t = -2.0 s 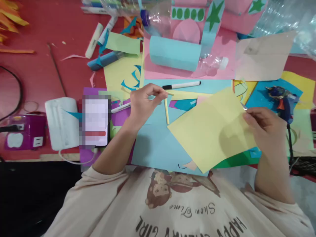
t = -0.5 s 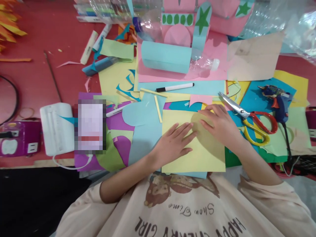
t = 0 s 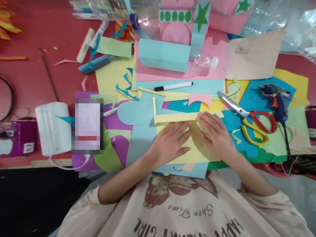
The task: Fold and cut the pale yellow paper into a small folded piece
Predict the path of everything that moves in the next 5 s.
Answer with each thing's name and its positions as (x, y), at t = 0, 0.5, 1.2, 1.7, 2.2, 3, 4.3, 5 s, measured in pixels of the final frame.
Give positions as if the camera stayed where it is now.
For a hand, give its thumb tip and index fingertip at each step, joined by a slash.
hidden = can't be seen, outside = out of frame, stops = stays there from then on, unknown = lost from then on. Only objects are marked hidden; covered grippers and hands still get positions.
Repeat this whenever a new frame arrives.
left hand: (189, 146)/(191, 131) (193, 146)/(197, 134) (187, 141)/(190, 124) (188, 140)/(190, 124) (189, 137)/(184, 120) (188, 138)/(186, 120) unknown
right hand: (200, 132)/(195, 117) (203, 131)/(197, 119) (198, 134)/(194, 118) (198, 135)/(194, 119) (197, 135)/(196, 117) (196, 135)/(195, 117) (190, 135)/(190, 119) (190, 134)/(190, 119)

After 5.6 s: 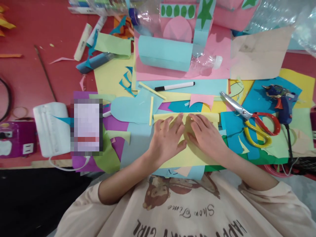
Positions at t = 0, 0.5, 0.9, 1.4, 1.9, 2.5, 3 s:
left hand: (184, 136)/(182, 125) (183, 136)/(184, 123) (180, 135)/(178, 126) (165, 133)/(162, 124) (163, 133)/(162, 123) (163, 131)/(161, 123) (179, 121)/(184, 111)
right hand: (189, 131)/(188, 123) (190, 130)/(185, 123) (196, 128)/(190, 116) (203, 128)/(200, 114) (213, 129)/(210, 117) (211, 129)/(210, 123) (216, 125)/(212, 119)

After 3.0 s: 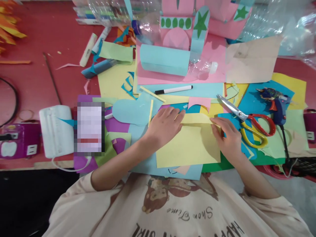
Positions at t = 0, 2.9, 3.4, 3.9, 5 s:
pale yellow paper sheet: (188, 140) (171, 55) (170, 57) (172, 57) (170, 60)
red and yellow handled scissors: (245, 118) (215, 136) (214, 136) (213, 135) (210, 139)
pink paper scrap: (199, 103) (195, 130) (193, 129) (191, 129) (192, 132)
left hand: (178, 123)/(183, 113) (161, 101)/(160, 91) (163, 102)/(161, 92) stops
right hand: (213, 126)/(209, 120) (223, 149)/(210, 144) unknown

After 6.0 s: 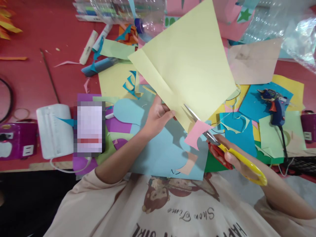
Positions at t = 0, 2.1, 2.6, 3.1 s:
pale yellow paper sheet: (188, 66) (193, 79) (195, 80) (193, 86)
red and yellow handled scissors: (216, 142) hidden (211, 140) (209, 141)
pink paper scrap: (197, 134) hidden (200, 140) (197, 139)
left hand: (175, 111)/(171, 91) (177, 110)/(176, 94) (179, 113)/(178, 98) (179, 112)/(178, 97)

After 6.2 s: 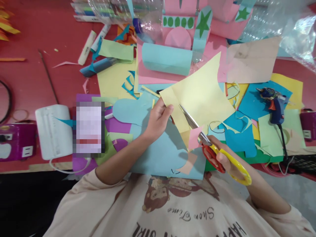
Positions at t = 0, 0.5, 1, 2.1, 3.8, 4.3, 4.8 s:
wide pale yellow paper strip: hidden hidden hidden hidden (177, 122) (166, 116) (173, 123)
red and yellow handled scissors: hidden hidden (202, 138) hidden (198, 138) (228, 127) (237, 107)
pink paper scrap: hidden hidden (189, 134) hidden (187, 135) (214, 118) (225, 105)
left hand: (173, 104)/(177, 98) (177, 108)/(179, 101) (177, 108)/(179, 99) (169, 101)/(173, 94) (175, 104)/(173, 89) (152, 88)/(149, 81) (159, 96)/(160, 95)

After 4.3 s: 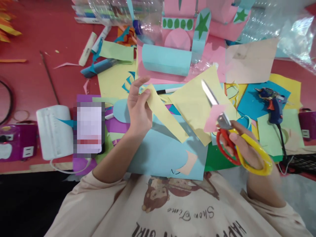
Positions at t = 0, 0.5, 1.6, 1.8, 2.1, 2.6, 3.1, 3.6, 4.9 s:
wide pale yellow paper strip: (166, 116) (173, 123) (213, 95) (205, 102) (197, 105) (203, 105) (198, 107) (188, 102) (196, 110)
red and yellow handled scissors: (228, 126) (236, 107) stops
pink paper scrap: (214, 118) (224, 106) (225, 107) (225, 107) hidden hidden hidden hidden hidden
left hand: (152, 88)/(150, 81) (159, 96)/(161, 96) (185, 116)/(182, 99) (178, 108)/(175, 97) (161, 93)/(171, 91) (182, 112)/(183, 114) (177, 104)/(175, 102) (171, 99)/(170, 100) (179, 110)/(175, 105)
right hand: (226, 133)/(220, 133) (238, 115)/(241, 102) (202, 93)/(190, 97) (200, 95)/(192, 99) (192, 101)/(187, 99) (188, 105)/(186, 103) (189, 105)/(186, 101) (205, 95)/(196, 93) (185, 107)/(187, 117)

